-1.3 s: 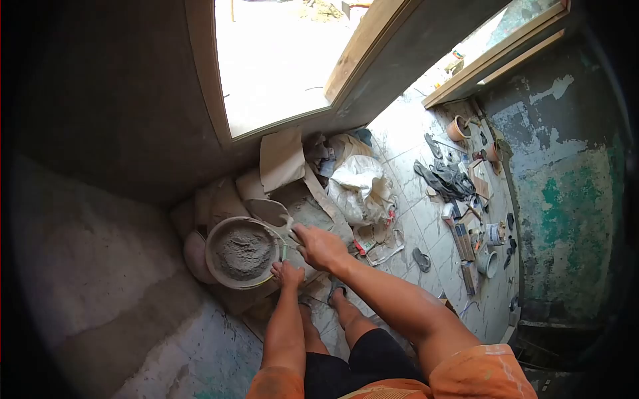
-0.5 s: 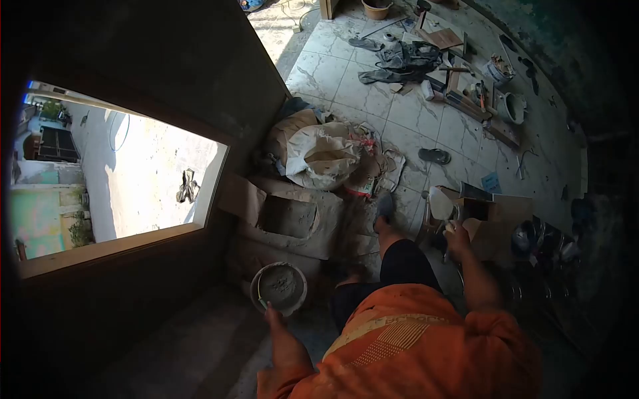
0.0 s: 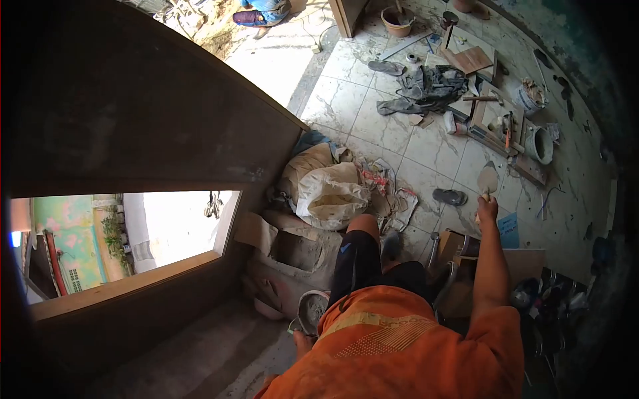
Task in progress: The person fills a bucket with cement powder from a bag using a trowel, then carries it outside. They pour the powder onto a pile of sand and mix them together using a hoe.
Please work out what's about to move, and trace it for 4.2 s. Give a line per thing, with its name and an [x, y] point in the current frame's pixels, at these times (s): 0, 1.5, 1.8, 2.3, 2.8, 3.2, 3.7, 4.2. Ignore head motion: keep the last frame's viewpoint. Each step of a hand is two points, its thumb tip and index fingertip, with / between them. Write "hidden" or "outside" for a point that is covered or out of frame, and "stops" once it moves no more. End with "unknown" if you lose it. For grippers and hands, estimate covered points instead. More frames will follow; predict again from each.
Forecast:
orange plastic bucket with yellow handle: [313, 312] [290, 100] [260, 100] [226, 101] [188, 101] [187, 82] [203, 70] [204, 72]
metal trowel with wooden handle: [487, 186] [306, 4] [293, 11] [216, 31] [197, 31] [192, 43] [197, 60] [199, 68]
left hand: [293, 324]/[300, 326] [280, 77]/[281, 91] [257, 89]/[264, 96] [207, 95]/[213, 97] [176, 91]/[179, 95] [178, 74]/[180, 78] [193, 64]/[194, 68] [181, 72]/[182, 72]
right hand: [480, 196]/[482, 197] [309, 5]/[314, 5] [292, 13]/[298, 12] [218, 30]/[222, 28] [197, 33]/[200, 32] [190, 45]/[194, 44] [195, 62]/[199, 61] [196, 72]/[201, 69]

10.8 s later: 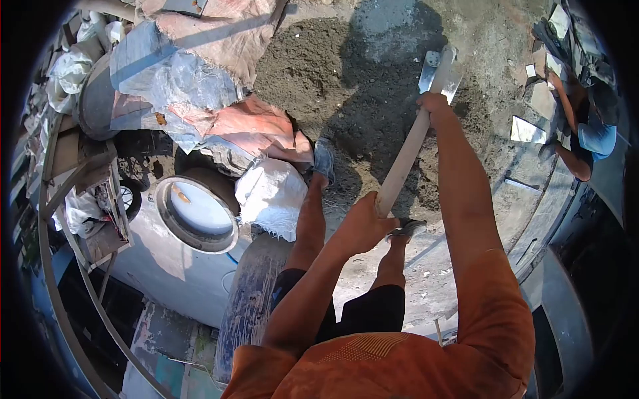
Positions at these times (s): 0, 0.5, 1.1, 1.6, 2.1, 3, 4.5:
hoe with long wooden handle: [418, 130] [302, 137] [388, 178] [344, 200] [383, 167] [294, 153] [351, 188]
left hand: [393, 221]/[381, 207] [224, 307]/[218, 295] [349, 280]/[338, 263] [292, 326]/[278, 307] [300, 290]/[289, 281] [207, 324]/[200, 314] [226, 338]/[217, 325]
right hand: [416, 98]/[423, 98] [273, 154]/[294, 146] [386, 155]/[391, 158] [334, 174]/[337, 177] [369, 160]/[379, 155] [260, 174]/[278, 164] [331, 175]/[336, 172]

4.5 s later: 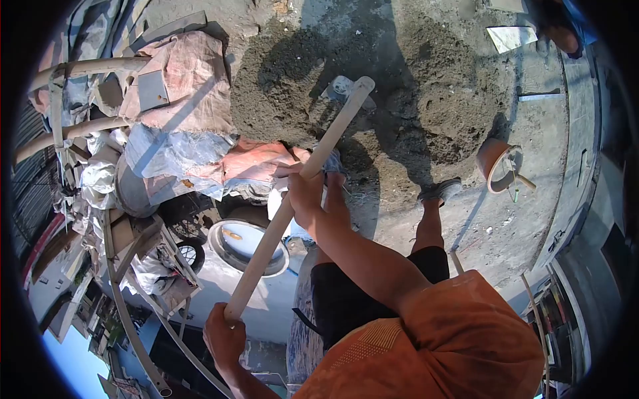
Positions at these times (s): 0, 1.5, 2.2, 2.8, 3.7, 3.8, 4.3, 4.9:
orange plastic bucket with yellow handle: [498, 165] [498, 165] [500, 171] [448, 140] [426, 131] [422, 130] [423, 131] [447, 136]
metal trowel with wooden handle: [518, 175] [514, 179] [508, 185] [489, 153] [494, 128] [496, 121] [499, 119] [504, 133]
hoe with long wooden handle: [305, 180] [346, 121] stops
left hand: [237, 321]/[228, 311] [509, 189]/[488, 167] [500, 180]/[501, 178] [466, 154]/[459, 148] [412, 116]/[398, 113] [409, 113]/[396, 107] [401, 103]/[408, 108] [443, 120]/[430, 120]
right hand: [292, 176]/[300, 171] [514, 196]/[518, 190] [510, 202]/[513, 200] [482, 171]/[482, 172] [477, 144]/[483, 143] [480, 136]/[486, 135] [484, 139]/[485, 137] [486, 142]/[491, 149]

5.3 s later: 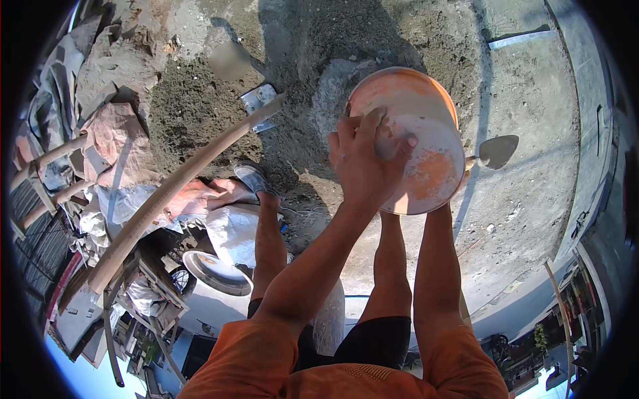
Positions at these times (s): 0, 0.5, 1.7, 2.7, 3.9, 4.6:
orange plastic bucket with yellow handle: [406, 140] [476, 187] [470, 204] [459, 212] [458, 203] [458, 203]
metal trowel with wooden handle: [489, 155] [539, 261] [486, 228] [468, 216] [429, 191] [342, 87]
left hand: [412, 143]/[379, 112] [467, 168]/[449, 134] [468, 198]/[470, 187] [463, 208]/[470, 199] [301, 261]/[287, 235] [280, 272]/[267, 243]
right hand: [461, 152]/[452, 145] [520, 242]/[513, 243] [481, 247]/[487, 241] [466, 227]/[467, 224] [415, 222]/[420, 217] [332, 92]/[343, 93]

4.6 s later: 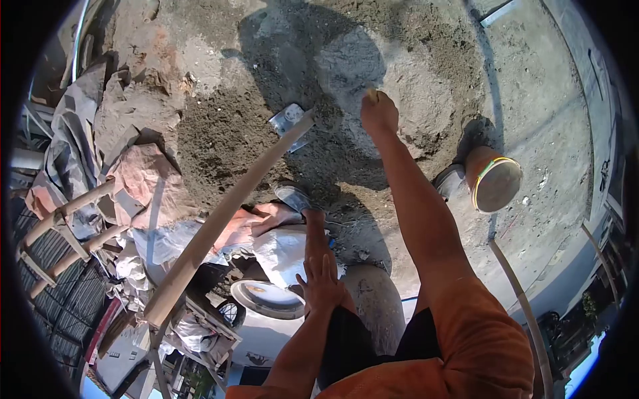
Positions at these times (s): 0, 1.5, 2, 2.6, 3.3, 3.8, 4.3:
metal trowel with wooden handle: [370, 90] [372, 123] [394, 72] [390, 90] [407, 137] [514, 203] [498, 184]
left hand: [341, 281]/[324, 255] [331, 281]/[315, 256] [329, 280]/[313, 255] [326, 279]/[311, 255] [320, 280]/[304, 255] [438, 218]/[426, 200] [499, 173]/[490, 174]
right hand: [364, 96]/[372, 96] [366, 131]/[366, 138] [386, 94]/[390, 99] [382, 95]/[379, 104] [400, 165]/[412, 155] [507, 222]/[510, 216] [504, 205]/[505, 195]

